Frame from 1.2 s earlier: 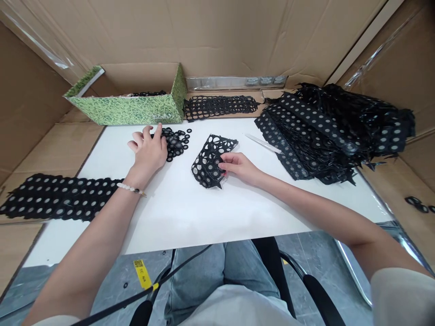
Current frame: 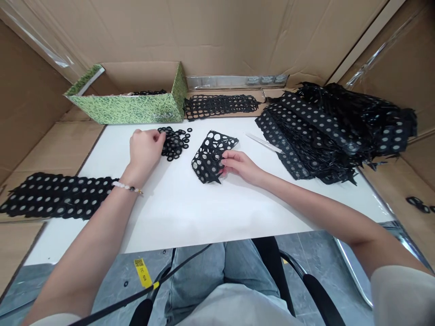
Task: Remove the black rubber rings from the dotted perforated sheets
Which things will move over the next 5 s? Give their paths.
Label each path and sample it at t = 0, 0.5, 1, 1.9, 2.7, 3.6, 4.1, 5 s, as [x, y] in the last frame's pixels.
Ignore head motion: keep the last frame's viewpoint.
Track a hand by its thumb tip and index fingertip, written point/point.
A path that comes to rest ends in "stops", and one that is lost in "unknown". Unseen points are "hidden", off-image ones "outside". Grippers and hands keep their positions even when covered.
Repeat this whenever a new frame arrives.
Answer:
black perforated rubber sheet: [211, 157] [217, 156] [214, 154] [220, 156] [218, 153] stops
left hand: [163, 132]/[157, 143] [217, 167]/[202, 172] unknown
right hand: [218, 163]/[225, 164] [220, 161]/[222, 158] [222, 158]/[226, 155] [216, 174]/[222, 157] [217, 167]/[223, 152] [215, 171]/[216, 154] [217, 167]/[220, 153] [216, 178]/[215, 152]

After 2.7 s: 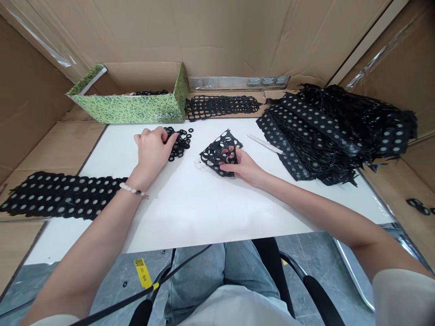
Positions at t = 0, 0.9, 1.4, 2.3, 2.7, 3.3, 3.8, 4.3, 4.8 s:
left hand: [175, 136]/[165, 146] [216, 169]/[207, 179] [171, 135]/[170, 146] [215, 174]/[208, 178] [210, 172]/[208, 178] [217, 183]/[205, 183] [216, 181]/[205, 183] [215, 177]/[207, 180] [214, 175]/[211, 183]
right hand: [219, 167]/[224, 153] [217, 171]/[217, 155] [219, 167]/[222, 153] [218, 178]/[216, 153] [215, 179]/[215, 154] [218, 177]/[217, 158] [219, 175]/[220, 159] [217, 178]/[219, 157] [219, 180]/[216, 159]

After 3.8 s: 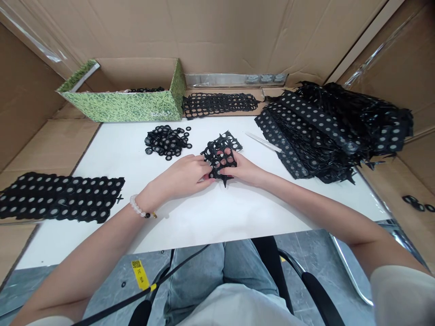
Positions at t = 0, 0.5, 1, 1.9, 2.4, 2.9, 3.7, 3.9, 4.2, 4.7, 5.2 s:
left hand: [214, 180]/[203, 182] [214, 176]/[206, 180] [212, 174]/[210, 182] [214, 168]/[205, 174] [215, 170]/[201, 176] [220, 174]/[206, 179] [194, 144]/[184, 157] [219, 170]/[204, 176] [224, 183]/[210, 183] [214, 161]/[209, 176] [195, 146]/[193, 144]
right hand: [218, 174]/[219, 158] [215, 177]/[217, 156] [217, 179]/[214, 157] [215, 178]/[217, 168] [217, 171]/[216, 170] [218, 175]/[217, 174] [220, 156]/[219, 166] [215, 169]/[216, 178] [212, 179]/[221, 187] [216, 167]/[222, 180] [216, 166]/[226, 177]

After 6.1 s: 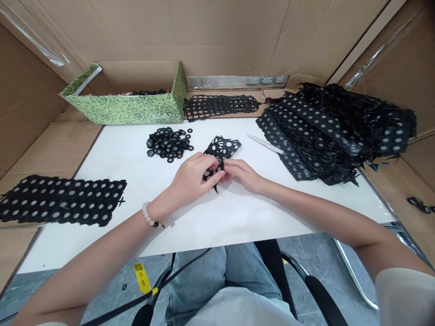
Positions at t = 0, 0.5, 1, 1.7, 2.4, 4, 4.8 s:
black perforated rubber sheet: [220, 155] [221, 154] [220, 154] [241, 131] [204, 65] [221, 104] [221, 104]
black dotted rubber sheet: [64, 200] [64, 200] [64, 200] [64, 200] [64, 200] hidden [179, 182]
white pen-shaped knife: [265, 144] [265, 144] [265, 144] [265, 144] [265, 144] [255, 146] [315, 155]
left hand: [222, 172]/[215, 175] [224, 175]/[213, 178] [205, 150]/[200, 164] [181, 139]/[188, 131] [187, 148]/[199, 140] unknown
right hand: [220, 169]/[225, 178] [219, 169]/[225, 179] [220, 166]/[227, 178] [273, 96]/[283, 94] [234, 18]/[239, 2] [260, 147]/[259, 145] [257, 139]/[253, 140]

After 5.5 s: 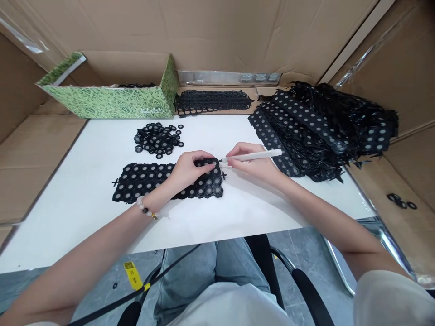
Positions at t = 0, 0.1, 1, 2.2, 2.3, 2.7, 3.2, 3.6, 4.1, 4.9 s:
left hand: [215, 166]/[215, 162] [216, 166]/[215, 160] [214, 162]/[211, 150] [215, 164]/[212, 152] [215, 164]/[211, 155] [217, 180]/[215, 169] [216, 169]/[214, 162] [217, 169]/[216, 155] [217, 170]/[215, 150] [214, 166]/[215, 156]

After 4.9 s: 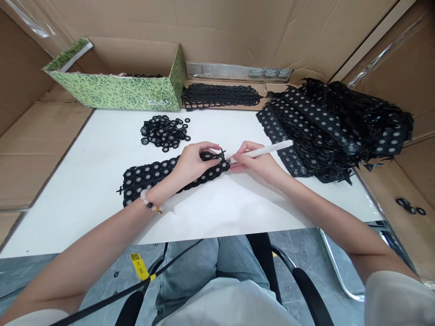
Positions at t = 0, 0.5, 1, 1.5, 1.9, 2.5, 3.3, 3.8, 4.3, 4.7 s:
white pen-shaped knife: [263, 150] [263, 152] [263, 156] [266, 150] [258, 156] [255, 161] [270, 162] [259, 165] [263, 156] [264, 157]
left hand: [221, 161]/[221, 151] [226, 174]/[221, 165] [223, 170]/[223, 159] [217, 169]/[210, 154] [218, 167]/[213, 163] [223, 177]/[217, 169] [224, 174]/[216, 172] [226, 171]/[217, 172] [225, 173]/[219, 169] [225, 170]/[223, 162]
right hand: [230, 156]/[240, 159] [229, 162]/[241, 164] [229, 160]/[237, 164] [232, 155]/[241, 158] [228, 163]/[234, 166] [227, 171]/[234, 174] [232, 163]/[239, 167] stops

